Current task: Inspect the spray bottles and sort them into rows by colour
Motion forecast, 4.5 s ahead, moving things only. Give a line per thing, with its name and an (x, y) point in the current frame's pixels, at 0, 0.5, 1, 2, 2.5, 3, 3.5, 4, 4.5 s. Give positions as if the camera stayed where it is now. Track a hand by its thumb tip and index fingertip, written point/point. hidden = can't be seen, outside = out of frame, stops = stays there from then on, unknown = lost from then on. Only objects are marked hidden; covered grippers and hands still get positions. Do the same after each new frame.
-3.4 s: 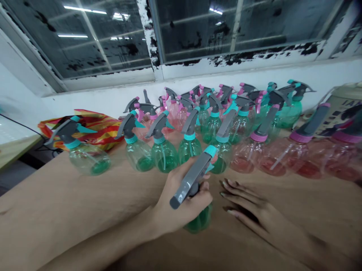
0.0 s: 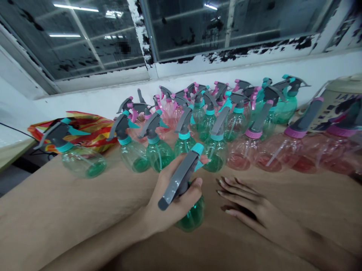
green spray bottle with grey trigger head: hidden (187, 201) (188, 199) (98, 176) (107, 162) (104, 156) stops
green spray bottle with grey trigger head: (132, 149) (132, 149) (132, 149) (132, 149) (132, 149) (132, 149) (132, 149) (125, 167) (97, 250)
right hand: (232, 213)/(219, 193) (233, 214)/(219, 196) (232, 213)/(219, 193) (238, 215)/(226, 198) unknown

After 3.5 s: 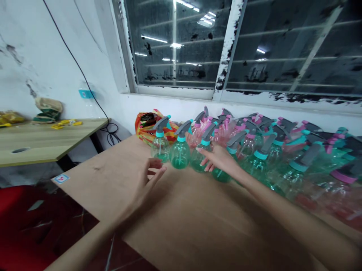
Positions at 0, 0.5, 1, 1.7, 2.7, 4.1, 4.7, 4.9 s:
green spray bottle with grey trigger head: (203, 151) (200, 159) (206, 211) (279, 198) (277, 200) (284, 197) stops
left hand: (164, 168)/(162, 165) (175, 176)/(174, 174) (232, 208)/(224, 172) (308, 191)/(321, 176) (301, 193)/(308, 191) (306, 187)/(319, 189) (303, 189)/(312, 176) (302, 188)/(311, 174)
right hand: (197, 148)/(205, 142) (196, 156)/(201, 152) (204, 227)/(210, 202) (311, 239)/(293, 211) (304, 228)/(287, 209) stops

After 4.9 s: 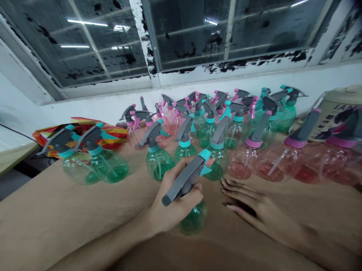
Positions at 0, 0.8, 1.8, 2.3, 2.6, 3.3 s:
left hand: (200, 187)/(210, 166) (205, 181)/(207, 174) unknown

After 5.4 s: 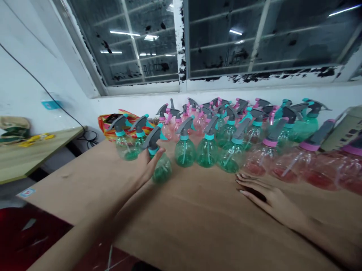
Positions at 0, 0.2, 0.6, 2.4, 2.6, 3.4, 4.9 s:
green spray bottle with grey trigger head: (158, 160) (160, 151) (164, 144) stops
green spray bottle with grey trigger head: (184, 147) (184, 147) (184, 147) (210, 204) (212, 204) (214, 188) (213, 180)
left hand: (161, 150)/(160, 155) (164, 141)/(160, 147) (170, 136)/(167, 134) (219, 254)/(229, 216) (189, 235)/(198, 218) (224, 180)/(235, 160) (225, 171)/(231, 157)

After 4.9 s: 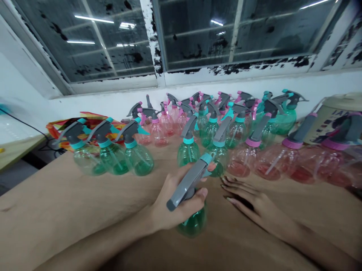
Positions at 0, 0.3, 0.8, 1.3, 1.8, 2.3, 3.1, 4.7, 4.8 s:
green spray bottle with grey trigger head: (191, 203) (189, 204) (188, 201) (187, 192) (182, 186) (180, 183) (179, 183) (179, 186) (179, 186)
left hand: (204, 190)/(212, 170) (203, 188)/(211, 175) (202, 183)/(205, 175) (198, 177)/(202, 161) (194, 173)/(203, 163) (190, 166)/(191, 165) (193, 169)/(200, 160) (187, 172)/(189, 158) (186, 169)/(188, 158)

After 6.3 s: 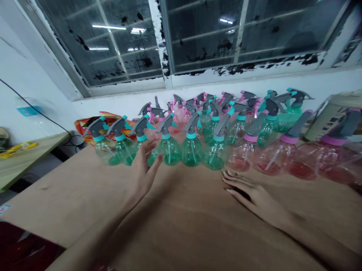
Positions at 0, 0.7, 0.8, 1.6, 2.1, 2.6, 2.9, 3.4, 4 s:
green spray bottle with grey trigger head: (192, 145) (191, 147) (189, 153) (195, 198) (194, 195) (198, 190) (198, 188) stops
left hand: (162, 154)/(155, 141) (199, 150)/(197, 140) (196, 158)/(196, 146) (174, 224)/(187, 207) (210, 189)/(202, 146) (210, 175)/(220, 169) (214, 169)/(217, 178) (210, 173)/(210, 177) (213, 175)/(221, 166)

